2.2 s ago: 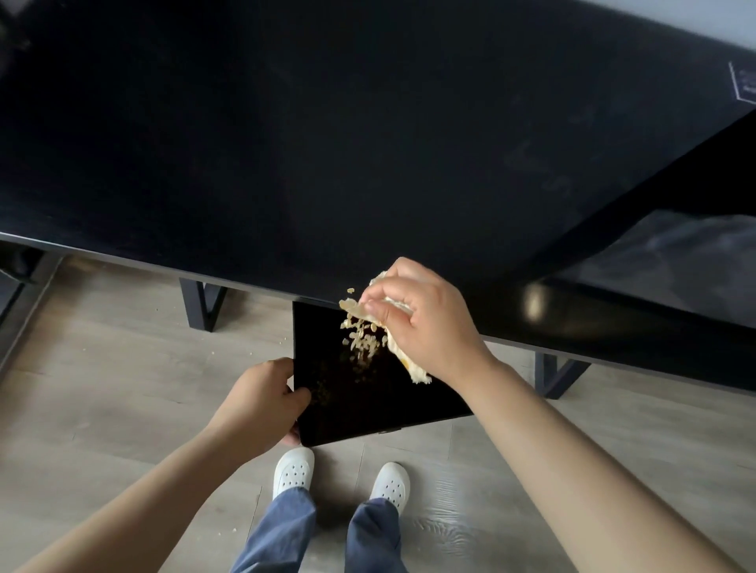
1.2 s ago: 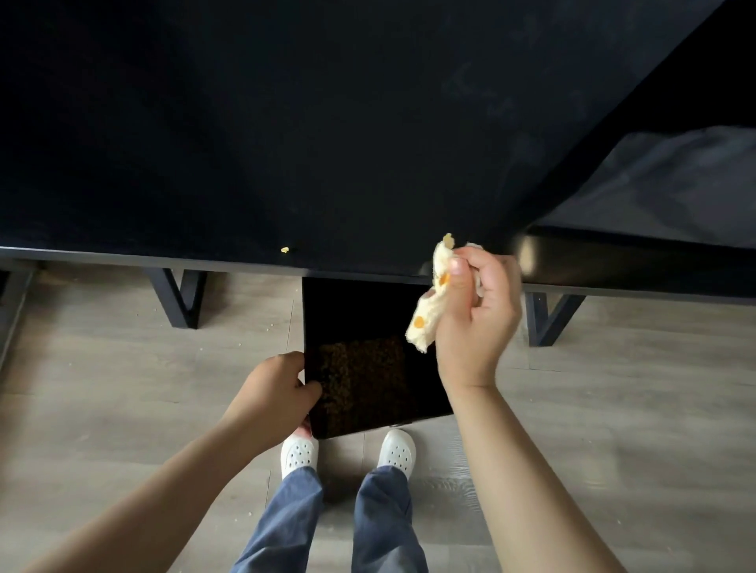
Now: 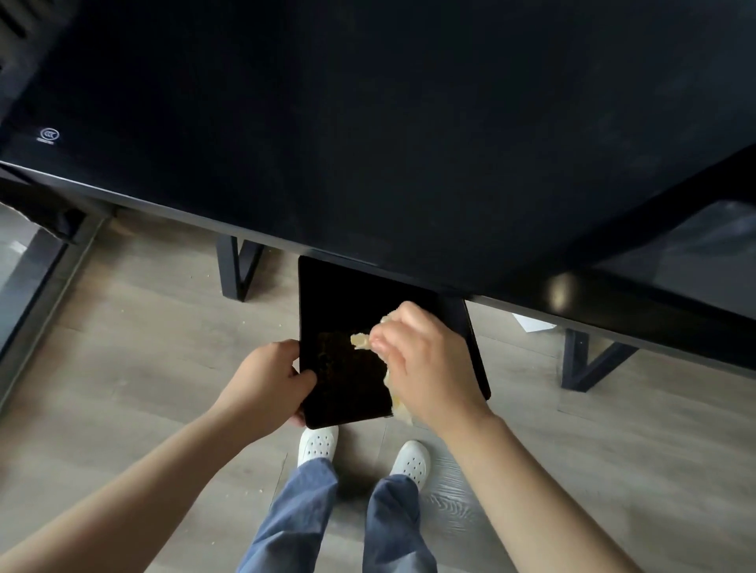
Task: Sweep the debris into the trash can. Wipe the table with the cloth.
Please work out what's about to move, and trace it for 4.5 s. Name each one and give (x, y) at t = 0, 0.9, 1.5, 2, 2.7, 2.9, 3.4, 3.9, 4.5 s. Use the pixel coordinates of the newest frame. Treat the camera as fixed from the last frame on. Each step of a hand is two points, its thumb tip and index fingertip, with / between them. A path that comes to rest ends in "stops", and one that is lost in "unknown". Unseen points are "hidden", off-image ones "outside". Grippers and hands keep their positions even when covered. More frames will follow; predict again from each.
black square trash can: (366, 337) (429, 388) (477, 398) (481, 351) (492, 342) stops
yellow dotted cloth: (390, 372) (496, 471) (515, 470) (499, 430) (502, 443) (519, 473) outside outside outside
pile of pale crumbs: (346, 372) (402, 408) (456, 409) (464, 356) (480, 338) (480, 338) hidden hidden hidden
left hand: (298, 374)/(310, 374) (354, 405)/(361, 402) (423, 402)/(422, 402) (436, 357)/(438, 356) (455, 371)/(451, 352) (481, 406)/(483, 393) (625, 461)/(624, 427) outside outside
right hand: (387, 337)/(380, 346) (514, 429)/(513, 429) (535, 446)/(532, 443) (518, 408)/(515, 408) (522, 421)/(519, 423) (541, 447)/(538, 449) outside outside outside

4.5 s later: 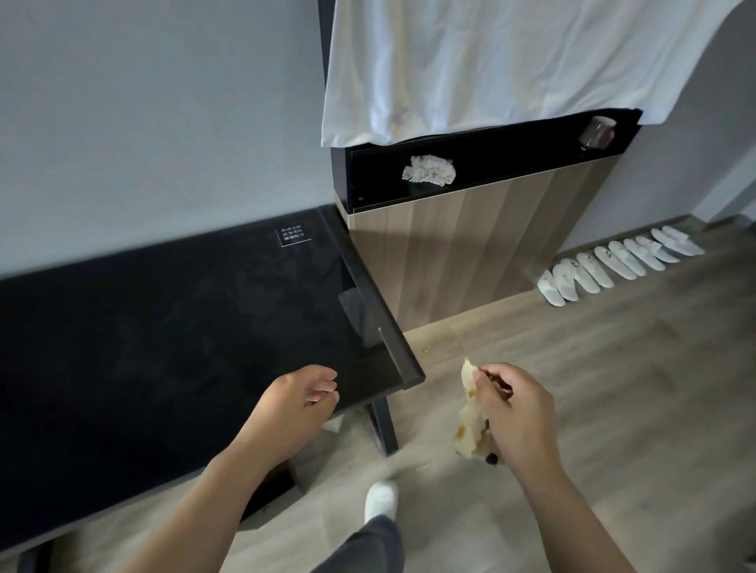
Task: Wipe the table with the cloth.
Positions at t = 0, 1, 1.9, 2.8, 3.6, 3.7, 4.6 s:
yellow dotted cloth: (474, 419) (436, 233) (384, 199) (381, 193) stops
grey fluffy cloth: (429, 171) (429, 171) (429, 171) (428, 175) (409, 229) (392, 232) (310, 263)
left hand: (333, 388)/(340, 372) (359, 269)/(353, 264) (383, 270)/(373, 267) (397, 248)/(391, 244) (377, 298)/(368, 294) (365, 310)/(356, 305) (280, 269)/(281, 273)
right hand: (480, 375)/(476, 377) (427, 211)/(424, 210) (393, 181)/(387, 180) (435, 178)/(431, 171) (399, 213)/(386, 207) (383, 213)/(369, 209) (327, 229)/(303, 220)

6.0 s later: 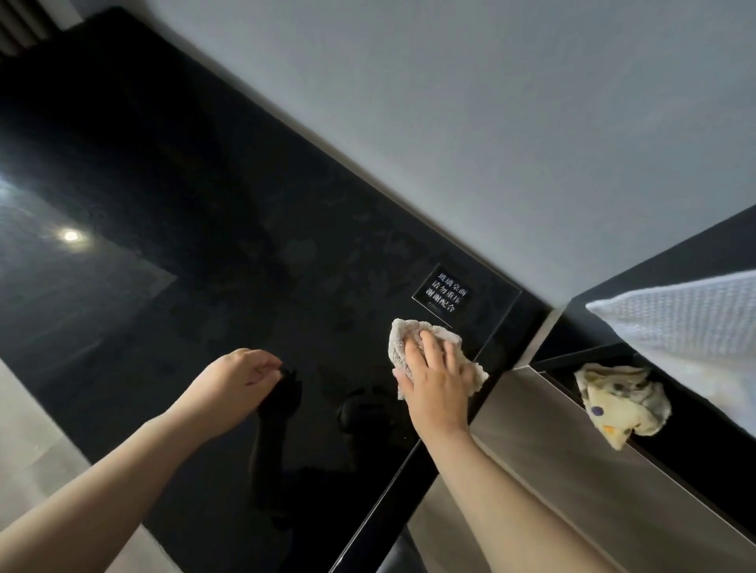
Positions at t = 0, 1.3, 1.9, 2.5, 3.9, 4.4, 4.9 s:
grey fluffy cloth: (425, 348) (487, 299) (467, 363) (447, 392) (352, 470) (374, 452) (392, 442)
left hand: (276, 375)/(283, 367) (351, 391)/(339, 318) (351, 392)/(339, 318) (312, 440)/(307, 365) (295, 461)/(284, 376) (295, 460)/(284, 377) (277, 467)/(269, 408)
right hand: (395, 374)/(409, 346) (479, 299)/(488, 292) (467, 369)/(470, 357) (446, 395)/(447, 389) (344, 478)/(348, 463) (369, 469)/(376, 455) (387, 458)/(393, 448)

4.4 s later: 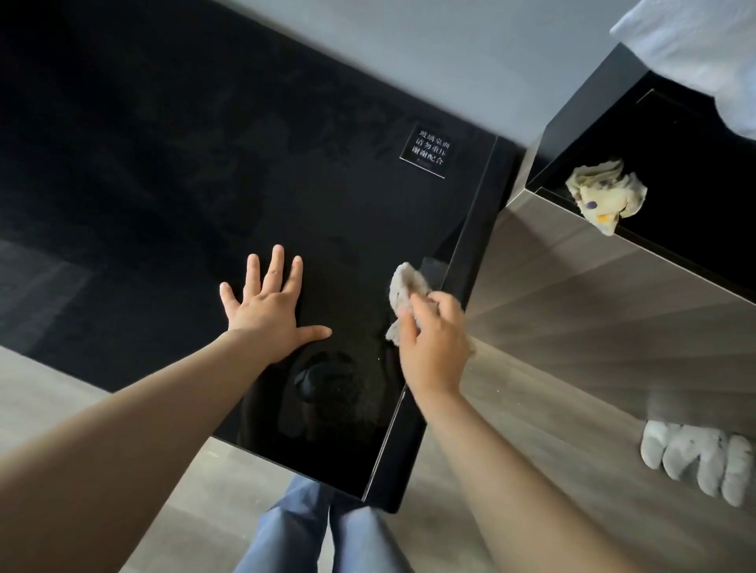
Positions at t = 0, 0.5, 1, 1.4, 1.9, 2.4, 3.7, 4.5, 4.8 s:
grey fluffy cloth: (408, 298) (423, 284) (423, 332) (336, 488) (434, 272) (416, 375) (457, 266) (350, 382) (291, 487)
left hand: (332, 327)/(296, 254) (320, 331)/(291, 283) (258, 425)/(226, 368) (258, 423)/(228, 368) (258, 425)/(224, 373) (259, 421)/(230, 368) (259, 345)/(244, 300) stops
right hand: (408, 312)/(409, 301) (422, 298)/(423, 291) (428, 330)/(424, 326) (340, 490)/(337, 473) (440, 280)/(439, 274) (424, 364)/(419, 364) (464, 251)/(461, 255) (350, 389)/(354, 377) (296, 479)/(296, 470)

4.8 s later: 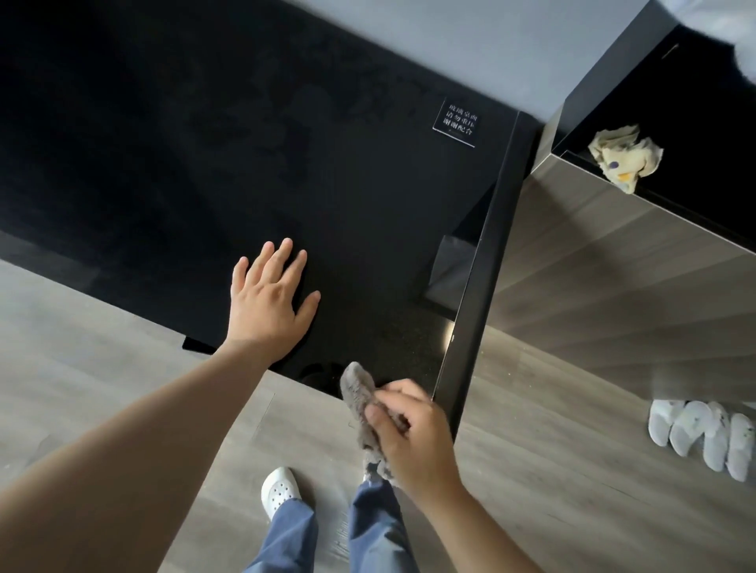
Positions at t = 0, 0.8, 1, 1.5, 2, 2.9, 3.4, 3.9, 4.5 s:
grey fluffy cloth: (363, 411) (494, 172) (497, 136) (463, 153) (498, 103) (430, 96) (459, 139) (494, 131) (469, 148)
left hand: (314, 289)/(300, 252) (343, 182)/(332, 144) (347, 172)/(332, 141) stops
right hand: (369, 401)/(363, 399) (507, 145)/(499, 150) (507, 108)/(500, 119) (468, 150)/(463, 154) (507, 85)/(502, 97) (431, 88)/(428, 89) (457, 136)/(454, 138) (500, 107)/(497, 117) (479, 138)/(474, 137)

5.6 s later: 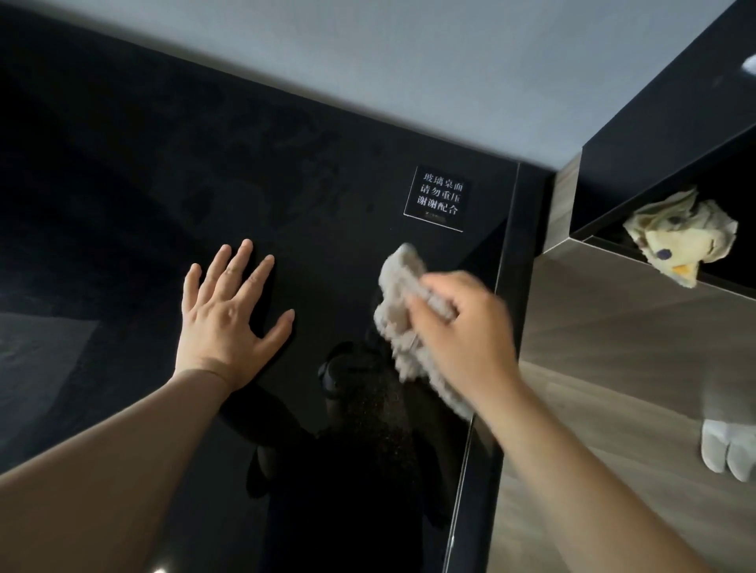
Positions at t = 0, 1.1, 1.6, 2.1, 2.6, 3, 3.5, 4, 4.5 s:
grey fluffy cloth: (408, 319) (375, 310) (376, 288) (434, 349) (372, 534) outside (441, 426) (288, 514) (281, 496)
left hand: (290, 311)/(268, 258) (288, 310)/(266, 257) (288, 311)/(266, 257) (250, 367)/(244, 305) (175, 505)/(185, 432) (174, 504)/(182, 431) (173, 501)/(181, 431) (169, 495)/(184, 428) (170, 495)/(183, 430)
right hand: (412, 294)/(409, 290) (383, 289)/(381, 295) (377, 289)/(385, 283) (441, 341)/(442, 343) (372, 534)/(387, 508) outside (464, 401)/(472, 389) (273, 529)/(279, 494) (276, 493)/(292, 471)

